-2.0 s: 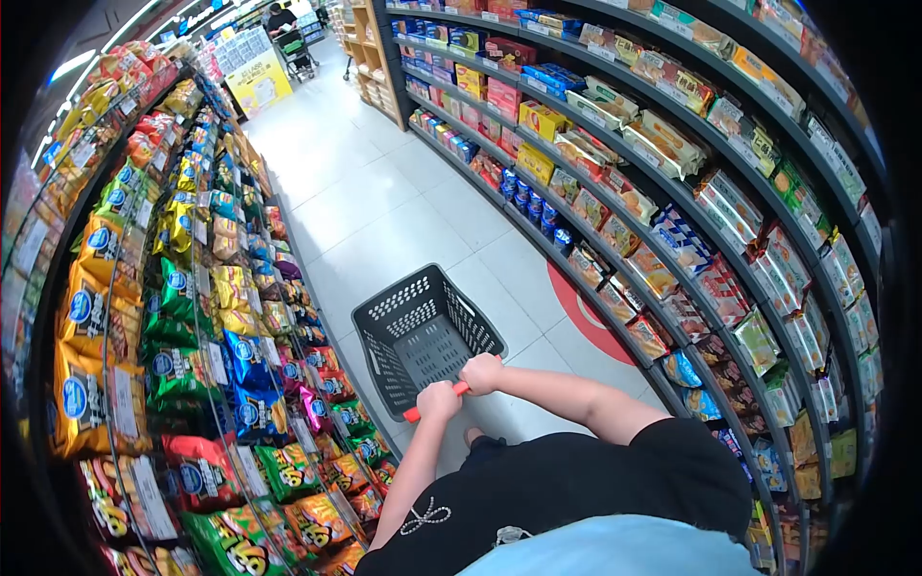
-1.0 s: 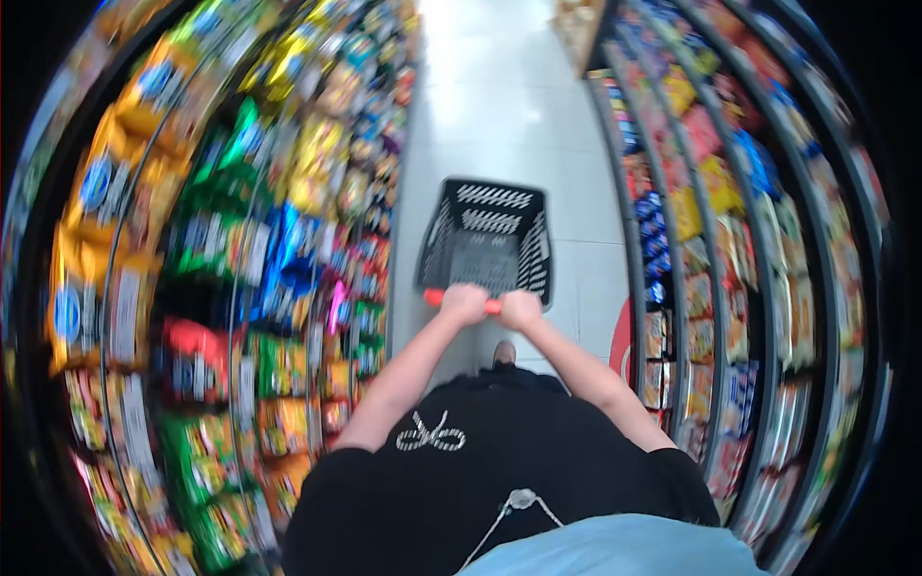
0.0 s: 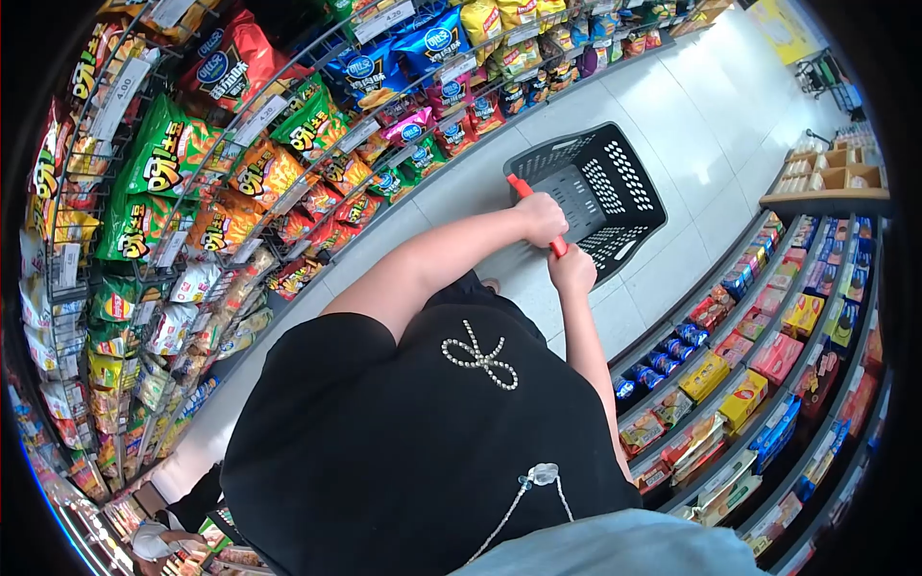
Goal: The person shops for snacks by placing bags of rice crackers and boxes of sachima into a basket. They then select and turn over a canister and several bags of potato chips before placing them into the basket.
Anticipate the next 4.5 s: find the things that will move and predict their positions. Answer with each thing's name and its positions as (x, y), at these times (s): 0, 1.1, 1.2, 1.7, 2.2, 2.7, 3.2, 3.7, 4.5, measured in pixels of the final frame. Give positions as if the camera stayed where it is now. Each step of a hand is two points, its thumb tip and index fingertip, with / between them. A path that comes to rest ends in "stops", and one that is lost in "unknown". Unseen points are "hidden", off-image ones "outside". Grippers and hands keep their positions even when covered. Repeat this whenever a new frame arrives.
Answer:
black shopping basket with red handle: (585, 199) (627, 211) (634, 214) (645, 218) (650, 205) (669, 186) (675, 141) (657, 132) (653, 118)
left hand: (547, 237)/(545, 233) (556, 239)/(556, 231) (559, 239)/(558, 231) (555, 214)/(560, 206) (572, 201)/(572, 197) (596, 193)/(595, 184) (627, 173)/(625, 170) (572, 110)/(573, 91) (465, 11)/(461, 9)
right hand: (553, 250)/(565, 257) (560, 256)/(566, 258) (562, 254)/(569, 257) (561, 237)/(581, 244) (583, 234)/(586, 236) (603, 214)/(611, 221) (639, 196)/(643, 199) (645, 199)/(653, 198) (659, 194)/(667, 198)

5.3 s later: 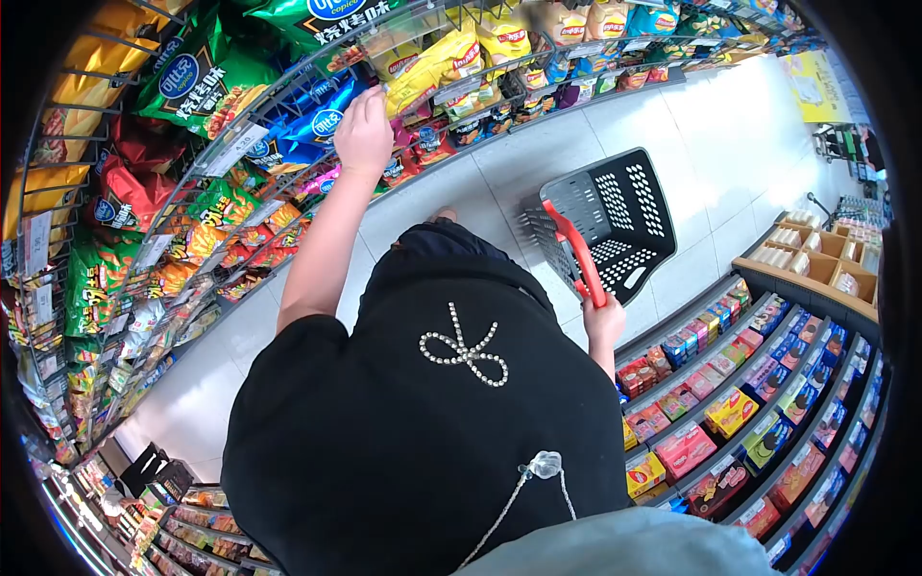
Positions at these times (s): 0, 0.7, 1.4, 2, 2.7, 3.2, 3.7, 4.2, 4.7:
black shopping basket with red handle: (605, 228) (608, 242) (646, 280) stops
yellow Lay's chip bag: (428, 72) (542, 154) (558, 208) (574, 213) (559, 220) (551, 213) (544, 225) (531, 222) (546, 224)
left hand: (382, 103)/(381, 97) (522, 64)/(529, 68) (574, 117)/(574, 124) (561, 269)/(576, 214) (546, 277)/(569, 229) (536, 264)/(557, 216) (550, 223)/(566, 216) (522, 238)/(554, 223) (547, 246)/(558, 210)
right hand: (591, 297)/(598, 300) (561, 314)/(568, 317) (574, 285)/(585, 241) (568, 285)/(585, 256) (552, 303)/(571, 265) (557, 294)/(584, 255) (518, 300)/(514, 280) (559, 285)/(609, 258) (538, 292)/(577, 255)

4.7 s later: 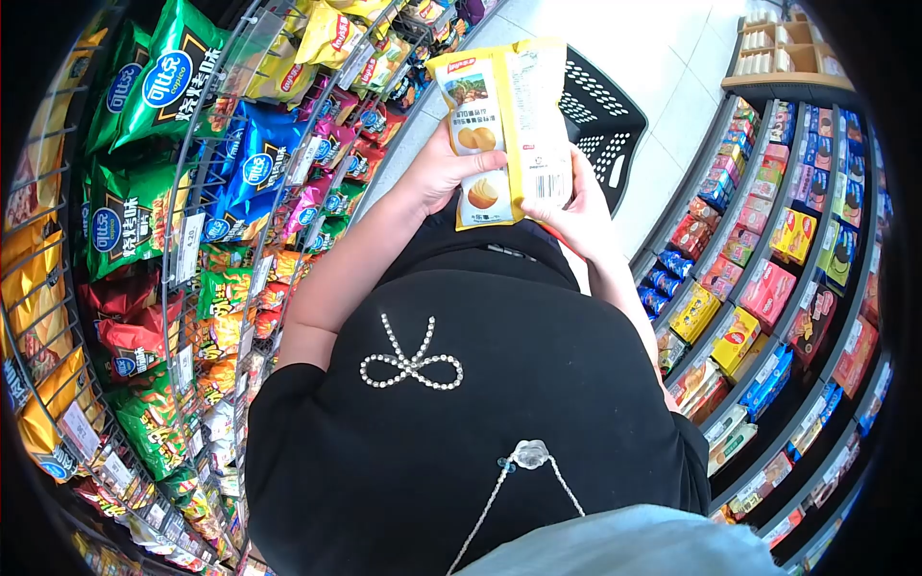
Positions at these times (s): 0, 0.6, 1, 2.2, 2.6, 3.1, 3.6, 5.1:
black shopping basket with red handle: (598, 127) (598, 127) (598, 127) (598, 127) (598, 127) (598, 127) (598, 127) (541, 144)
yellow Lay's chip bag: (506, 132) (513, 121) (534, 127) (508, 142) (499, 145) (497, 134) stops
left hand: (504, 152)/(498, 111) (508, 124)/(506, 100) (505, 126)/(507, 120) (431, 242)/(427, 222) (426, 238)/(427, 219) (426, 238)/(427, 219) (438, 227)/(433, 215) (238, 190)/(234, 188)
right hand: (524, 205)/(547, 144) (539, 184)/(530, 171) (556, 179)/(556, 176) (508, 139)/(515, 144) (494, 140)/(501, 144) (487, 146)/(489, 147) (526, 154)/(529, 153) (522, 222)/(539, 220)

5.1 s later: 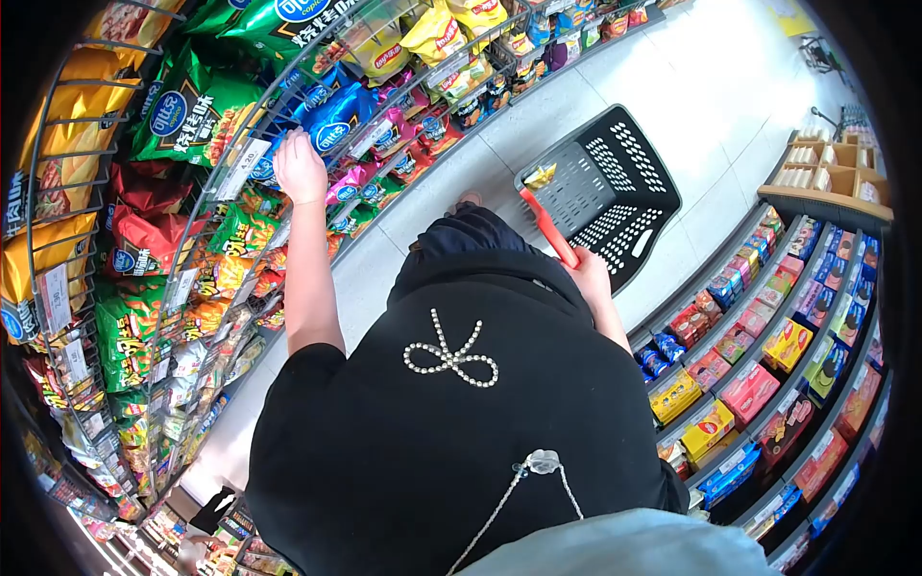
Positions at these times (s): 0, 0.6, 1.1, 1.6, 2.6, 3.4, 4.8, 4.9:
black shopping basket with red handle: (599, 194) (636, 206) stops
blue Copico chip bag: (334, 122) (494, 151) (548, 206) (576, 188) (572, 157) (571, 152) (551, 181) (548, 178)
left hand: (308, 137)/(305, 133) (415, 99)/(414, 99) (533, 116)/(527, 117) (543, 212)/(542, 168) (550, 213)/(554, 157) (550, 208)/(555, 161) (505, 251)/(475, 172) (501, 254)/(472, 179)
right hand: (556, 260)/(571, 264) (592, 238)/(599, 186) (566, 272)/(579, 208) (592, 246)/(600, 207) (598, 244)/(595, 221) (603, 247)/(613, 235) (617, 198)/(611, 157) (620, 186)/(609, 157)

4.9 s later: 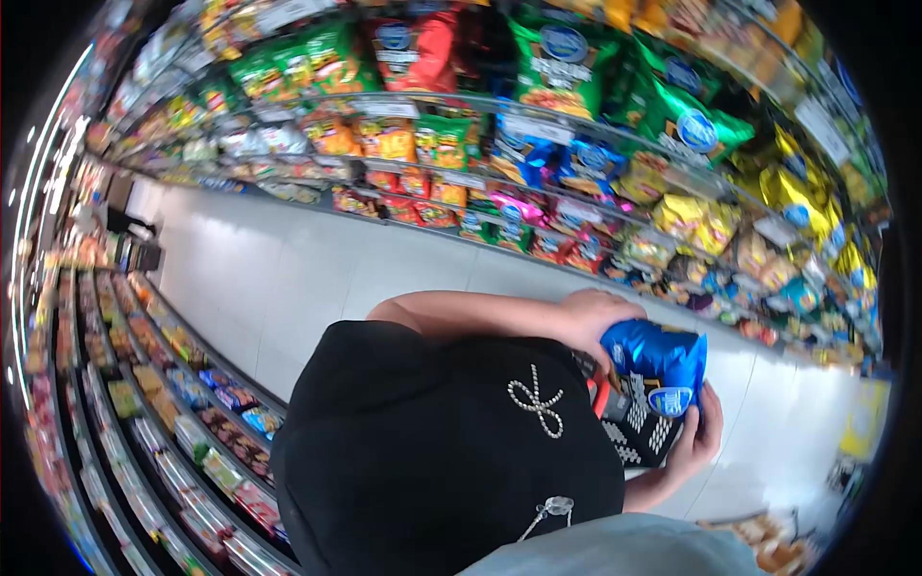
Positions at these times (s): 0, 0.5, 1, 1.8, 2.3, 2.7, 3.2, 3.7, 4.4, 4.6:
black shopping basket with red handle: (634, 429) (634, 429) (634, 429) (632, 410) stops
blue Copico chip bag: (657, 366) (656, 299) (665, 398) (618, 409) (605, 400) (588, 377) (583, 376) (588, 377) (584, 390) (584, 390)
left hand: (603, 371)/(639, 320) (583, 368)/(616, 298) (599, 352)/(620, 324) (589, 418)/(596, 408) (589, 421)/(597, 407) (584, 412)/(597, 413) (590, 409)/(596, 412) (592, 407)/(596, 412) (586, 405)/(588, 402) (593, 406)/(597, 411)
right hand: (693, 409)/(704, 390) (704, 364)/(704, 359) (721, 443)/(726, 437) (642, 429)/(640, 431) (626, 410)/(622, 414) (612, 389)/(608, 393) (605, 379)/(600, 383) (610, 378)/(607, 385) (599, 363)/(595, 363) (597, 366)/(593, 370)

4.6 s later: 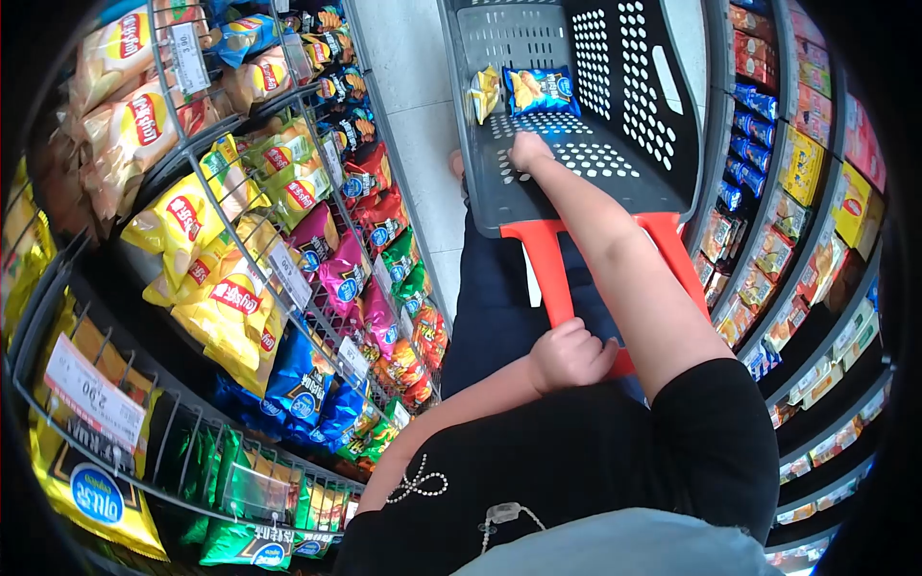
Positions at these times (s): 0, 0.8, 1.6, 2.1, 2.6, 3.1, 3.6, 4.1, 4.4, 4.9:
black shopping basket with red handle: (576, 122) (629, 268) (674, 305) (682, 302) (684, 294) (674, 297) (675, 287) (671, 286) (673, 281) (713, 551)
left hand: (600, 350)/(608, 344) (621, 365)/(594, 353) (625, 344)/(616, 341) outside outside outside outside outside unknown
right hand: (512, 150)/(519, 147) (656, 299)/(665, 286) (656, 336)/(665, 312) (656, 341)/(673, 320) (657, 341)/(673, 318) (655, 341)/(673, 321) (654, 339)/(671, 317) (654, 340)/(671, 319) (654, 340)/(670, 320) (719, 558)/(747, 551)

